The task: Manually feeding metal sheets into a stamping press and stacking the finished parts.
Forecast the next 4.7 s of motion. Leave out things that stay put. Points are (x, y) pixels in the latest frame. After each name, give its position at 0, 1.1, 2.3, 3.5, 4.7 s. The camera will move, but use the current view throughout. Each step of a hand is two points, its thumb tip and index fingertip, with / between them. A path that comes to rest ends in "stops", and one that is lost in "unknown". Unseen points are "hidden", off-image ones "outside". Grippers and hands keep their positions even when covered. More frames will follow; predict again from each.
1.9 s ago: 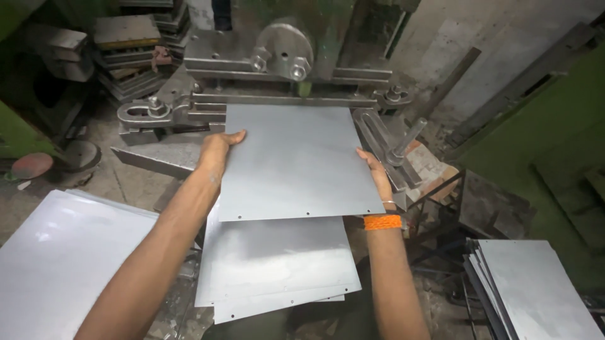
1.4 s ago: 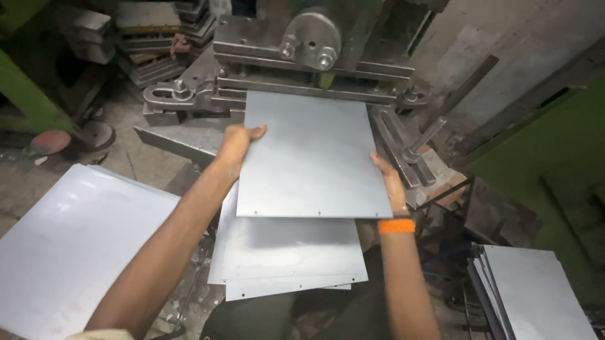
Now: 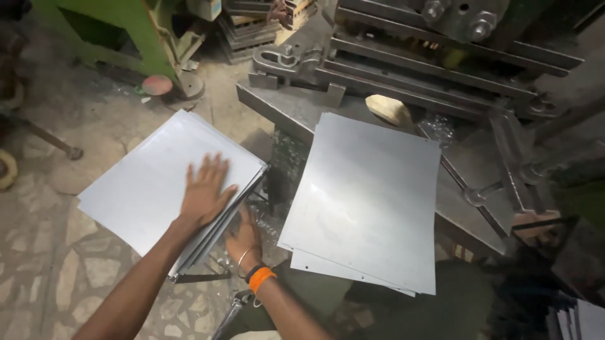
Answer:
grey metal sheet: (170, 184) (170, 184) (176, 186) (303, 187) (433, 146)
left hand: (238, 187)/(228, 161) (263, 169)/(260, 165) (269, 159)/(266, 142) (237, 177)/(239, 166) (374, 118)/(363, 109)
right hand: (222, 233)/(235, 207) (234, 240)/(231, 200) (237, 231)/(250, 196) (366, 210)/(366, 189) (483, 173)/(478, 171)

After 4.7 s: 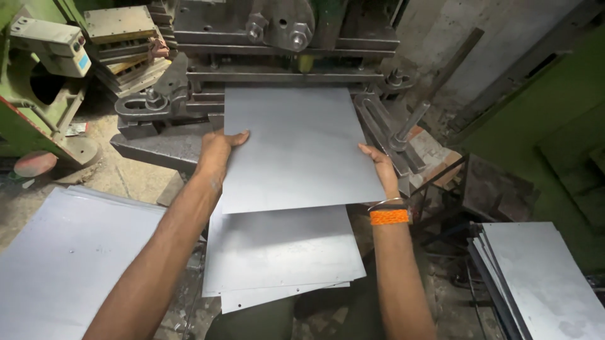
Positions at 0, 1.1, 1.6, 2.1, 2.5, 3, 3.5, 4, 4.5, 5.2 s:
grey metal sheet: (297, 146) (292, 152) (297, 151) (280, 252) (290, 223) (295, 165) (297, 147) (298, 148) (299, 147) (297, 144)
left hand: (248, 137)/(240, 131) (246, 142)/(237, 134) (238, 142)/(240, 143) (209, 224)/(249, 212) (230, 233)/(231, 221) (236, 154)/(239, 152) (247, 133)/(240, 125) (253, 137)/(246, 128) (254, 135)/(247, 126) (247, 132)/(241, 125)
right hand: (366, 148)/(363, 147) (359, 150)/(357, 146) (358, 152)/(361, 146) (305, 199)/(289, 167) (315, 200)/(331, 160) (362, 168)/(360, 151) (365, 142)/(363, 140) stops

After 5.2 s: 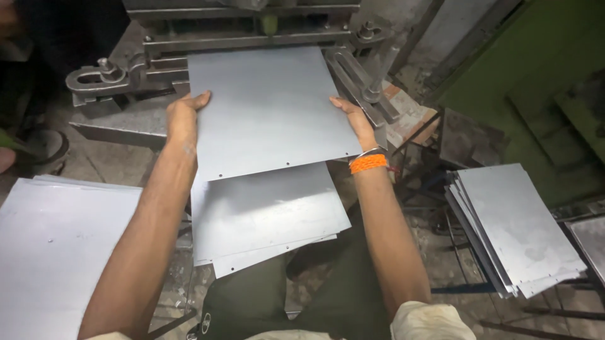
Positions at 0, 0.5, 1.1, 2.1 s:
grey metal sheet: (268, 109) (263, 178) (259, 183) (272, 180)
left hand: (208, 99)/(201, 92) (208, 173)/(175, 158) (209, 180)/(182, 163) (30, 213)/outside
right hand: (336, 100)/(333, 100) (322, 169)/(334, 147) (310, 182)/(320, 164) (159, 265)/(174, 241)

